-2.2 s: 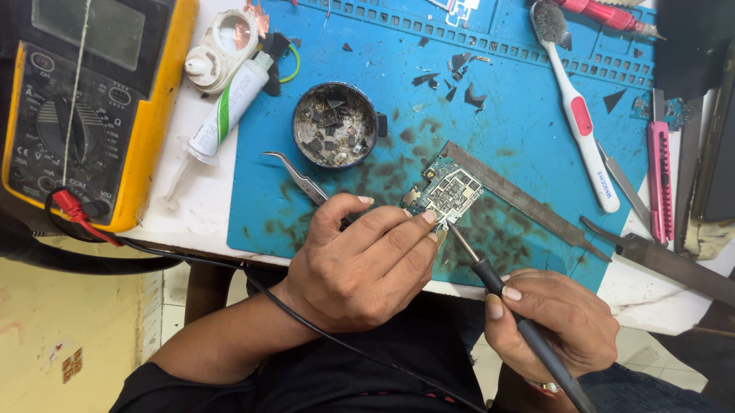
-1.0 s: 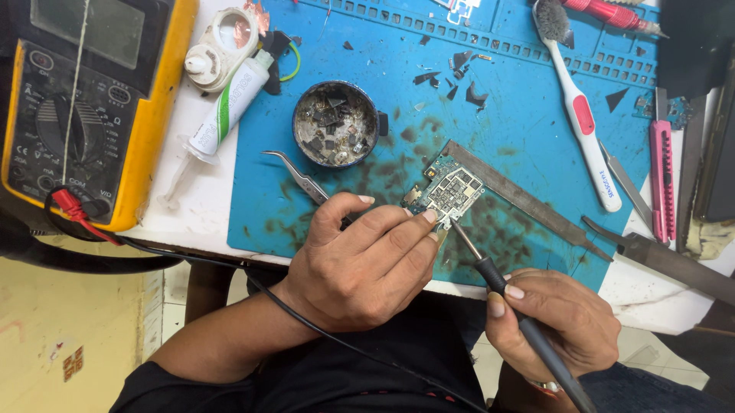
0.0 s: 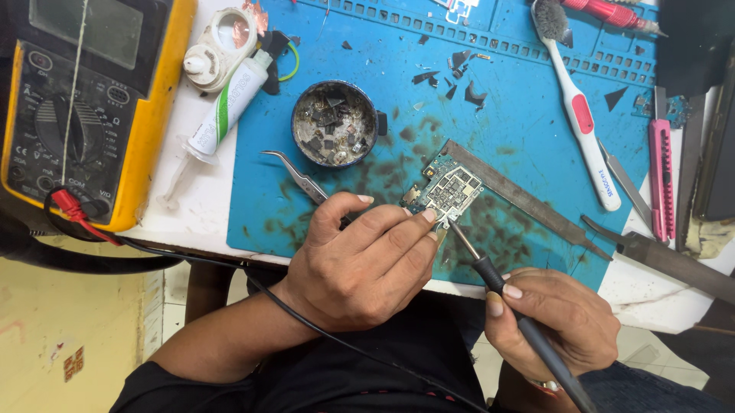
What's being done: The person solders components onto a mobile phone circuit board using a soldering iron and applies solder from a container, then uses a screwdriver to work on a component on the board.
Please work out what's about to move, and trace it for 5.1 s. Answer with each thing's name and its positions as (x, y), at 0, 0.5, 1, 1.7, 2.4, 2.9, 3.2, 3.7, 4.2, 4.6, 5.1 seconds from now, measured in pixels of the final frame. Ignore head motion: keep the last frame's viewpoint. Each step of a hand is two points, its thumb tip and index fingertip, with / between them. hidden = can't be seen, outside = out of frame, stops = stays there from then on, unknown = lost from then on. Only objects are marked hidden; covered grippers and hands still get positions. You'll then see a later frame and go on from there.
soldering iron with dark handle: (518, 315) (519, 315) (535, 326) (553, 340) (497, 326) (440, 259) (446, 258) (535, 319) (516, 313) stops
round blue solder tin: (334, 124) (334, 124) (334, 124) (338, 127) (340, 137) (344, 143) (345, 144) (341, 127) stops
left hand: (423, 245)/(432, 232) (426, 245)/(430, 233) (428, 251)/(432, 238) (363, 174)/(360, 124) (344, 180)/(299, 116) (342, 185)/(303, 129) (344, 184)/(304, 122) (413, 249)/(411, 230) (419, 243)/(414, 224) (416, 243)/(415, 224) unknown
right hand: (493, 286)/(516, 287) (494, 288)/(515, 285) (507, 289)/(527, 284) (520, 296)/(546, 287) (465, 288)/(487, 278) (409, 219)/(431, 213) (422, 226)/(446, 213) (504, 279)/(526, 276) (486, 278)/(507, 275) stops

